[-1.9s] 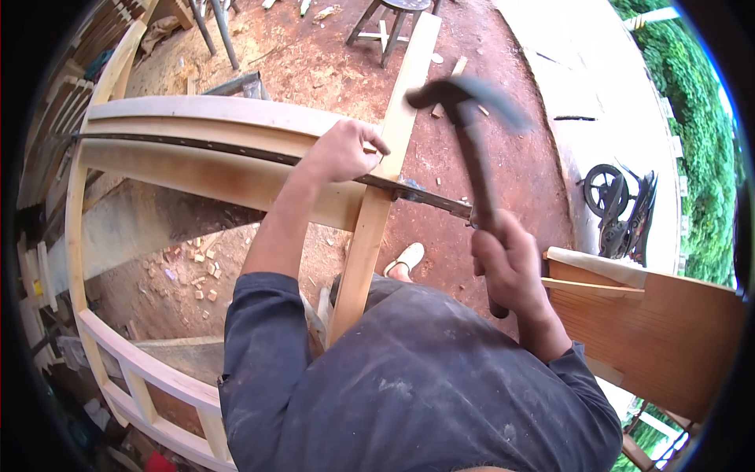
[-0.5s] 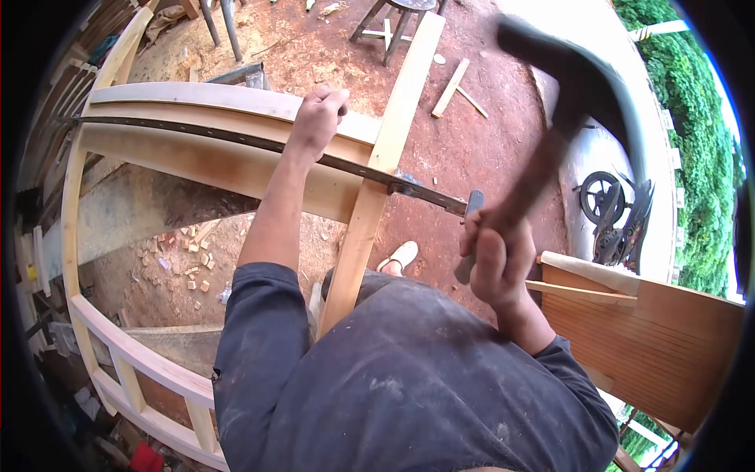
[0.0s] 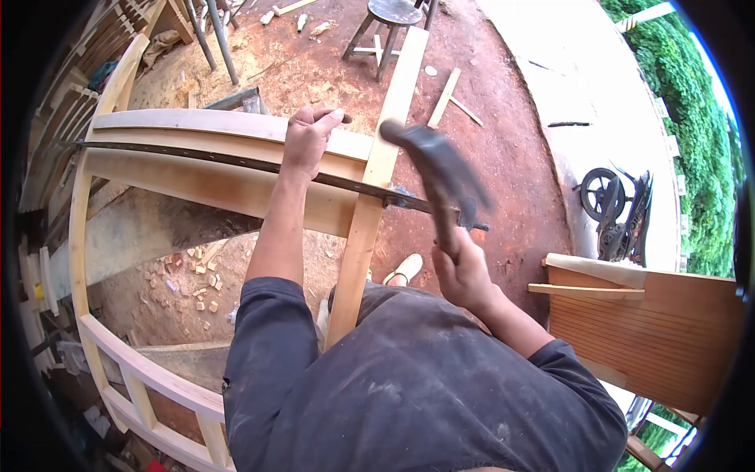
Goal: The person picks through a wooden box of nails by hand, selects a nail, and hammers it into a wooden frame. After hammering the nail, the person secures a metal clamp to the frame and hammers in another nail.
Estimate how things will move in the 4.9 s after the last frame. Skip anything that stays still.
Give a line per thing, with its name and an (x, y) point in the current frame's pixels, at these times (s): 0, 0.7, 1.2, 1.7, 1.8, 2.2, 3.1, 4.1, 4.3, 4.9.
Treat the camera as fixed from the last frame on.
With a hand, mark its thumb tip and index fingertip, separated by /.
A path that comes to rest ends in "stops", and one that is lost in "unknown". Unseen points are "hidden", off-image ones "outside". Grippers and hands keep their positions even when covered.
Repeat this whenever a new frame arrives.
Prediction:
claw hammer with wooden handle: (441, 206) (441, 204) (438, 198) (439, 186) (449, 174) (493, 150) (510, 144) (423, 198) (471, 156) (551, 157)
small metal nail: (347, 118) (376, 136) (382, 145) (382, 147) (378, 145) hidden hidden hidden hidden hidden
left hand: (339, 108)/(344, 118) (369, 134)/(371, 134) (377, 140)/(381, 138) (373, 142)/(383, 139) (368, 142)/(380, 140) (328, 97)/(332, 107) (336, 100)/(336, 101) (335, 114)/(331, 112) (371, 150)/(340, 144) (432, 152)/(424, 146)
right hand: (435, 246)/(438, 239) (442, 233)/(442, 244) (435, 218)/(438, 228) (438, 210)/(445, 217) (444, 211)/(451, 217) (477, 191)/(471, 194) (475, 217)/(461, 217) (435, 221)/(438, 232) (485, 205)/(480, 206) (552, 160)/(551, 155)

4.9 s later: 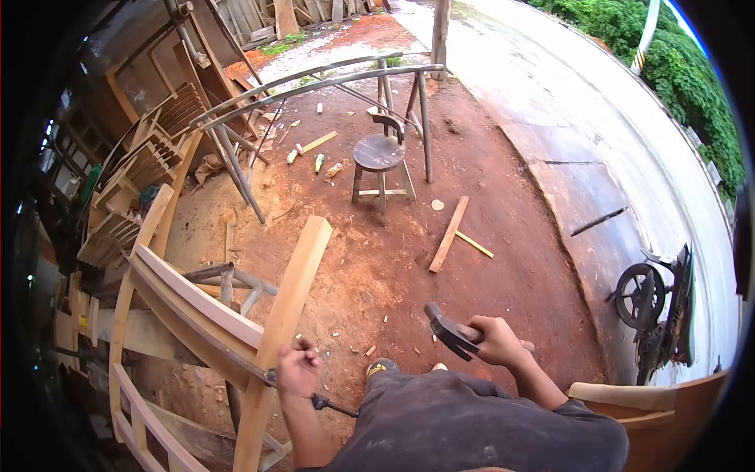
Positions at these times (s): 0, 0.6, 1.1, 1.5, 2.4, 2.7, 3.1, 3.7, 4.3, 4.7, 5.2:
claw hammer with wooden handle: (464, 335) (369, 206) (329, 146) (288, 146) (182, 179) (158, 193) (119, 210) (131, 237) (121, 253) stops
left hand: (302, 346)/(290, 343) (345, 211)/(341, 207) (319, 147)/(317, 143) (284, 148)/(280, 148) (185, 179)/(183, 183) (167, 196)/(165, 198) (119, 263)/(118, 266) (127, 285)/(127, 286) stops
right hand: (464, 339)/(467, 330) (364, 208)/(368, 202) (331, 146)/(325, 146) (292, 149)/(292, 151) (187, 178)/(186, 181) (163, 194)/(155, 202) (122, 212)/(121, 214) (137, 232)/(137, 229) (125, 248)/(128, 245) stops

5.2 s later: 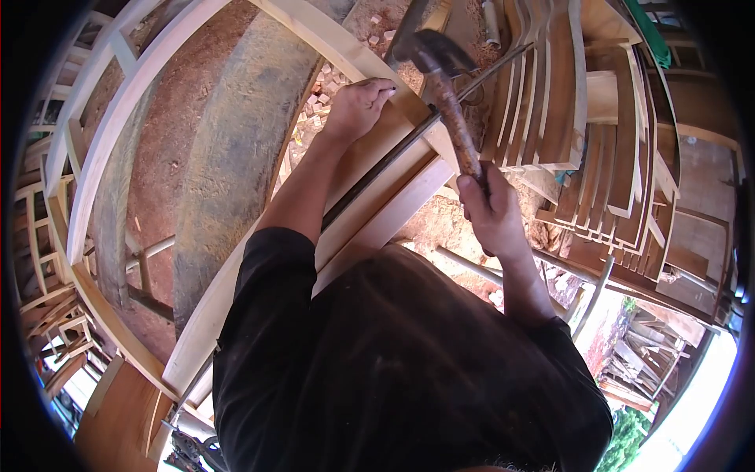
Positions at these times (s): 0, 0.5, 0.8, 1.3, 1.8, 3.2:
claw hammer with wooden handle: (459, 132) (450, 141) (481, 123) (561, 117) (594, 137) (481, 171)
left hand: (392, 88)/(391, 82) (393, 89)/(391, 83) (393, 89)/(390, 84) (382, 84)/(386, 80) (356, 75)/(353, 78) (357, 89)/(353, 99)
right hand: (461, 175)/(468, 176) (453, 180)/(462, 186) (475, 174)/(475, 181) (532, 181)/(507, 183) (525, 176)/(505, 175) (456, 191)/(460, 188)

